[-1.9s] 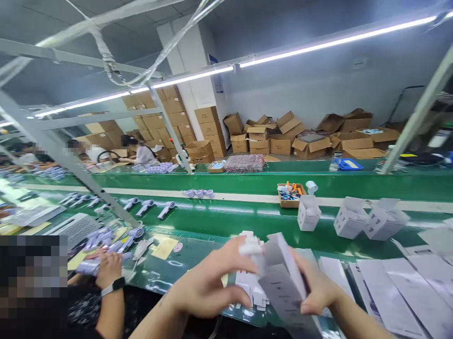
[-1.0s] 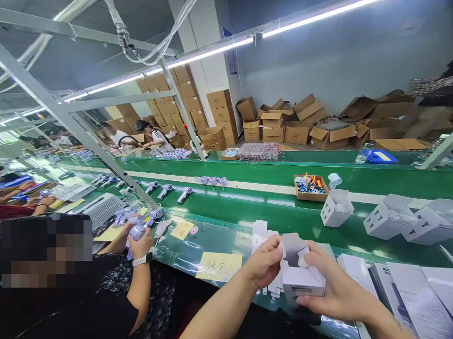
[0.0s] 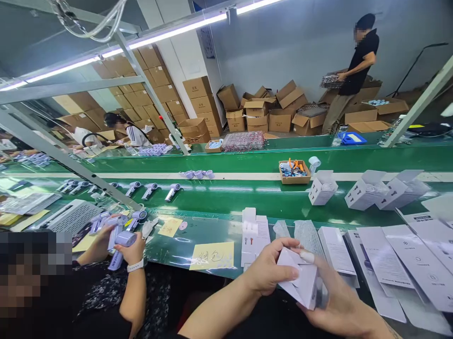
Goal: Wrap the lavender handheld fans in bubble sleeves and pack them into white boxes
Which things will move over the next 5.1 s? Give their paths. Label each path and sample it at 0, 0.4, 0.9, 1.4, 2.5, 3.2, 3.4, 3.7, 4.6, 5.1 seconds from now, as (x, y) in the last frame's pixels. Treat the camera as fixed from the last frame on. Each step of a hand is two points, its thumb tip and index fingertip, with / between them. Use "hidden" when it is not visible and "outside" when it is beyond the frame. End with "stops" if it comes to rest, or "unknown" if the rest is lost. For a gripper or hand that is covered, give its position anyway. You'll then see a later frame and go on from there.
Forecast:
white product box: (300, 278) (316, 290) (361, 278) (360, 260) (336, 250) stops
white product box: (254, 237) (254, 237) (254, 237) (254, 237) (256, 237) (284, 257) (290, 266) (294, 273) (285, 259) (286, 264)
left hand: (301, 279)/(298, 244) (319, 292)/(315, 263) (359, 298)/(345, 257) (342, 253)/(331, 243) (249, 264)/(251, 248) (271, 235)/(262, 222) (279, 251)/(272, 251) (285, 278)/(291, 280) (263, 238)/(269, 228) (273, 245)/(278, 230)
right hand: (309, 298)/(303, 255) (325, 311)/(317, 264) (368, 264)/(364, 235) (364, 252)/(362, 244) (263, 238)/(265, 240) (278, 246)/(276, 249) (297, 283)/(277, 244) (318, 310)/(271, 234) (289, 268)/(283, 250) (290, 278)/(281, 246)

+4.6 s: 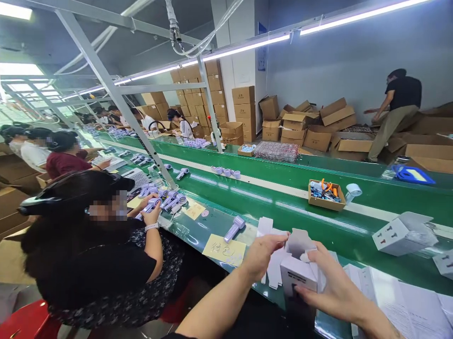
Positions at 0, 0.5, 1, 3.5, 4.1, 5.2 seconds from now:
white product box: (301, 273) (300, 278) (319, 309) (393, 299) stops
white product box: (269, 240) (269, 240) (269, 240) (270, 249) (262, 244) (298, 279)
left hand: (284, 242)/(290, 237) (291, 254)/(300, 242) (317, 304)/(322, 271) (259, 291)/(265, 265) (254, 265)/(259, 256) (277, 284)/(288, 264)
right hand: (303, 282)/(300, 263) (303, 292)/(299, 257) (317, 332)/(325, 281) (305, 268)/(305, 263) (276, 246)/(277, 250) (322, 315)/(298, 245)

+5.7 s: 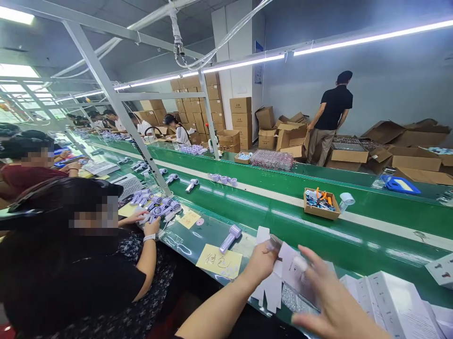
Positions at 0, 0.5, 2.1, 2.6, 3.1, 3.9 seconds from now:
white product box: (294, 268) (304, 285) (377, 315) (440, 334) (389, 312) (389, 312)
white product box: (269, 287) (269, 287) (269, 287) (269, 287) (269, 287) (262, 259)
left hand: (286, 253)/(290, 255) (295, 269)/(298, 246) (376, 277)/(352, 254) (307, 243)/(304, 247) (262, 276)/(252, 256) (258, 275)/(255, 267)
right hand: (295, 304)/(291, 257) (303, 303)/(297, 258) outside outside (353, 320)/(351, 298) (275, 266)/(279, 261)

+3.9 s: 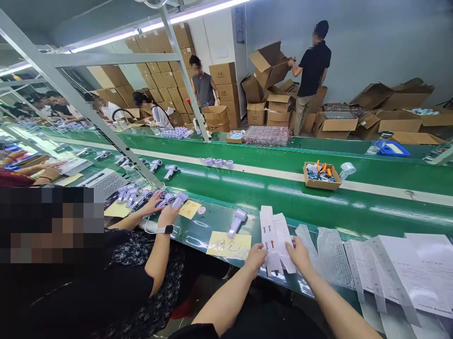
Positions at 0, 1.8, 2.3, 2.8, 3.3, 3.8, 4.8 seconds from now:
white product box: (276, 242) (345, 295) (307, 268) (325, 288) (340, 289) (376, 329) outside
left hand: (271, 253)/(266, 246) (310, 262)/(308, 233) (292, 244)/(294, 229) (305, 252)/(306, 242) (326, 262)/(325, 242) (382, 331)/(371, 284) outside/(409, 228)

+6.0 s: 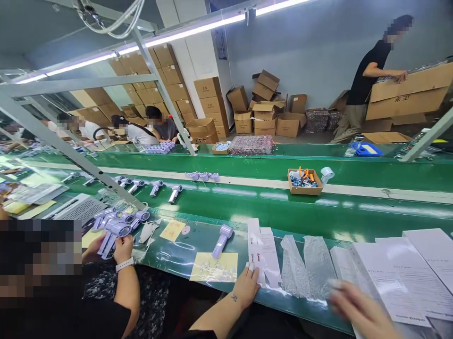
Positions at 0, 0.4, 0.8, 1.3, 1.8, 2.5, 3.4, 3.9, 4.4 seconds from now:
white product box: (262, 252) (268, 260) (275, 269) (295, 295) (300, 301) outside (261, 292) (258, 288) (283, 324)

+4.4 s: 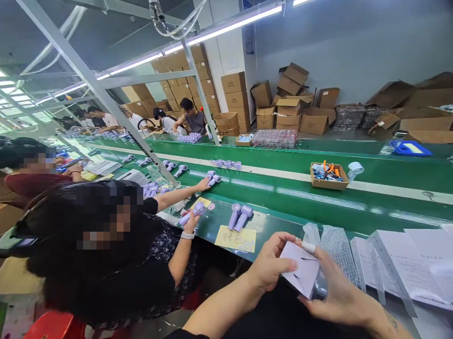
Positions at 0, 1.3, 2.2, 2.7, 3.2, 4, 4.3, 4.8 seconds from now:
white product box: (301, 268) outside (411, 267) stops
lavender handheld fan: (234, 216) (234, 216) (237, 212) (232, 211) (323, 263) (322, 280) stops
clear bubble sleeve: (311, 235) (311, 235) (311, 235) (311, 235) (308, 235) (303, 233) (299, 233) (325, 269)
left hand: (299, 269)/(293, 239) (418, 227)/(397, 213) (243, 219)/(232, 213) (233, 216)/(230, 221) (309, 263)/(308, 273) (304, 242)/(303, 249) (297, 263)/(300, 265) (313, 258)/(310, 264)
right hand: (306, 289)/(301, 243) outside unknown

